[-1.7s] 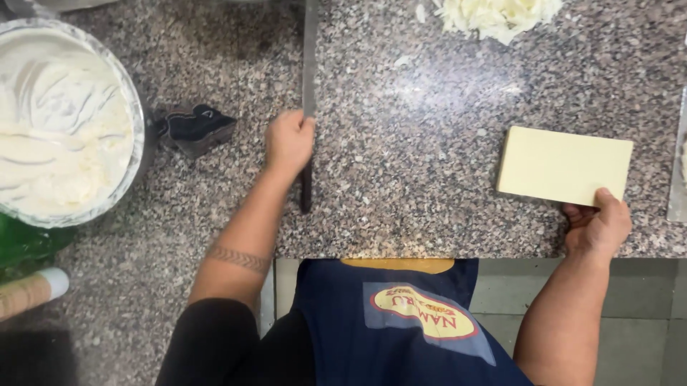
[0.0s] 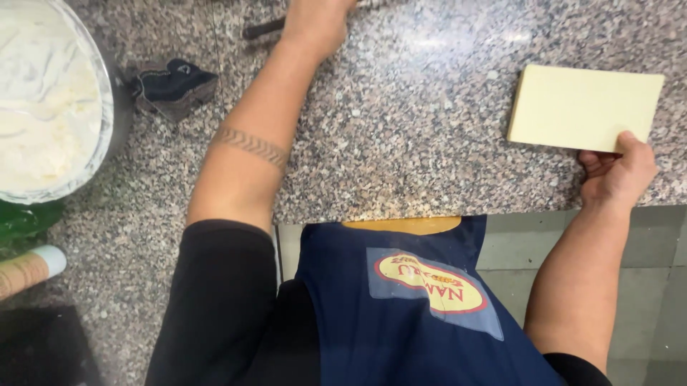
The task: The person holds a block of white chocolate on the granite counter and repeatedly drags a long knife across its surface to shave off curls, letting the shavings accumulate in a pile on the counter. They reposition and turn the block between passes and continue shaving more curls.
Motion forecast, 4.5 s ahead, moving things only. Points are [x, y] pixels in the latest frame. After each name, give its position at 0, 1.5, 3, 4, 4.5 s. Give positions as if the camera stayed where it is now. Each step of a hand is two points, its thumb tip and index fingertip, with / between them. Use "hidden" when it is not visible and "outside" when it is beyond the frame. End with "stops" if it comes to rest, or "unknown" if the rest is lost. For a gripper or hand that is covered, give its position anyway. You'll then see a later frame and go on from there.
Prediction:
white chocolate block: [586, 108] [582, 101] [425, 151] [435, 132] [435, 132]
long black-handled palette knife: [370, 2] [345, 26] [353, 79] [365, 103] [350, 95]
left hand: [341, 13]/[352, 4] [342, 37]/[335, 30] [349, 110]/[352, 105] [374, 105]/[342, 110] [371, 103]/[338, 94]
right hand: [631, 134]/[622, 127] [612, 133]/[611, 125] [438, 198]/[459, 192] [456, 101]/[484, 115] [448, 111]/[478, 123]

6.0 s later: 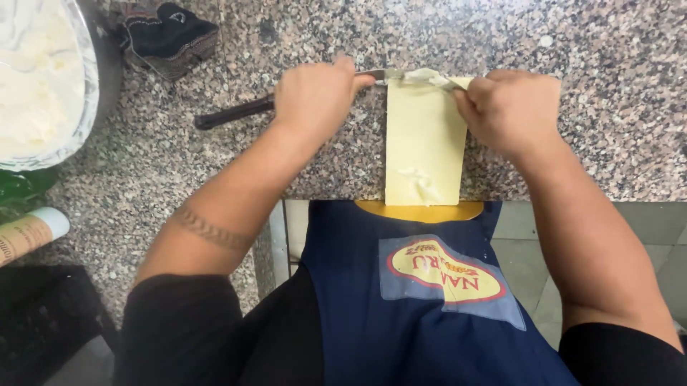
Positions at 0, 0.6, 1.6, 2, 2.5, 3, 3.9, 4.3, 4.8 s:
long black-handled palette knife: [352, 80] [357, 93] [354, 103] [348, 111] [352, 160] [344, 100] [370, 163] [372, 78] [372, 174]
left hand: [374, 86]/[339, 86] [375, 95]/[340, 94] [367, 104]/[334, 112] [368, 113]/[333, 111] [365, 153]/[336, 160] [359, 94]/[329, 108] [381, 162]/[353, 166] [393, 82]/[358, 84] [386, 176]/[357, 173]
right hand: [457, 90]/[485, 111] [457, 113]/[488, 128] [448, 106]/[471, 121] [450, 126]/[472, 136] [445, 165]/[468, 176] [438, 101]/[464, 116] [456, 174]/[480, 190] [472, 95]/[498, 112] [460, 195]/[484, 204]

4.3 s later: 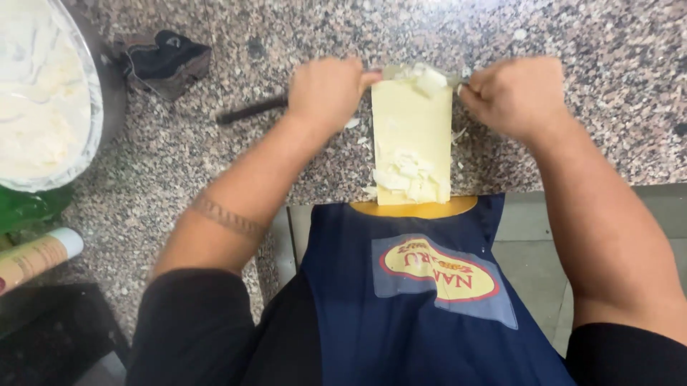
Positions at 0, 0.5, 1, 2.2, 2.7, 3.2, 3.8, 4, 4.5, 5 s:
long black-handled palette knife: [363, 76] [369, 170] [362, 97] [357, 163] [400, 138] outside hidden hidden hidden hidden
left hand: [382, 78]/[350, 83] [382, 170]/[355, 170] [378, 99]/[346, 106] [373, 162]/[344, 164] [354, 156]/[344, 143] [373, 25]/[369, 19] outside outside outside outside
right hand: [462, 86]/[490, 101] [457, 186]/[482, 193] [453, 106]/[477, 118] [451, 165]/[477, 172] [514, 139]/[532, 139] [543, 88]/[551, 86] [538, 88]/[543, 87] stops

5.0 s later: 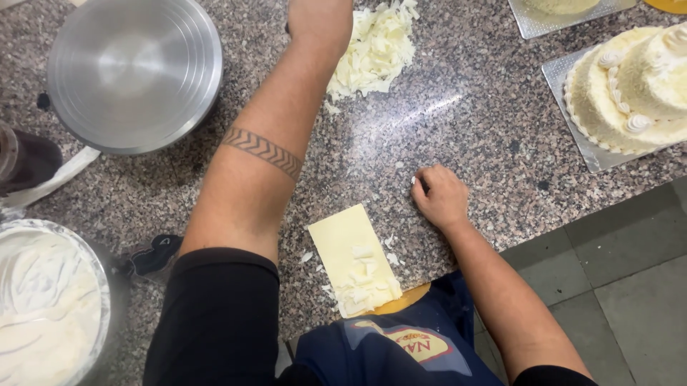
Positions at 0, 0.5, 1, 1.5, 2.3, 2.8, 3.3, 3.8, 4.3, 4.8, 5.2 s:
white chocolate block: [353, 261] [353, 261] [353, 261] [353, 261] [353, 261] [353, 261] [353, 261] [353, 261] [353, 261] [369, 273] [365, 265]
long black-handled palette knife: hidden outside [338, 50] [288, 127] [277, 126] [274, 123] [257, 145] [274, 125] [274, 126] [272, 126] [266, 118]
left hand: [334, 21]/[333, 20] [335, 18]/[333, 14] [315, 128]/[308, 141] [287, 180]/[278, 197] [285, 178]/[277, 193] [282, 178]/[278, 193] [270, 176]/[267, 194] [285, 179]/[281, 195] [285, 180]/[281, 196] [283, 181]/[280, 198] [279, 179]/[276, 196]
right hand: [417, 180]/[420, 180] [416, 182]/[421, 180] [437, 186]/[434, 181] [475, 332]/[465, 324] [472, 291]/[488, 273] [502, 265]/[489, 269] [414, 234]/[406, 217] [365, 216]/[364, 203] [362, 219]/[365, 206] [366, 216]/[367, 204] [370, 217]/[372, 210]

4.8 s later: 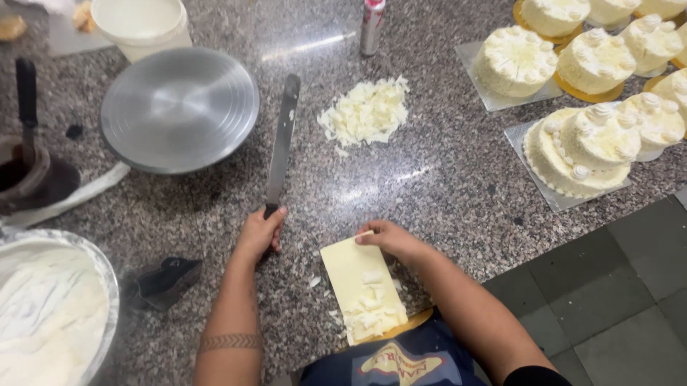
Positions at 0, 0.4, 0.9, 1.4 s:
white chocolate block: [363, 287] [360, 281] [400, 175] [438, 73]
right hand: [357, 242]/[356, 235] [360, 243]/[360, 241] [434, 158]/[427, 151] [471, 71]/[476, 58]

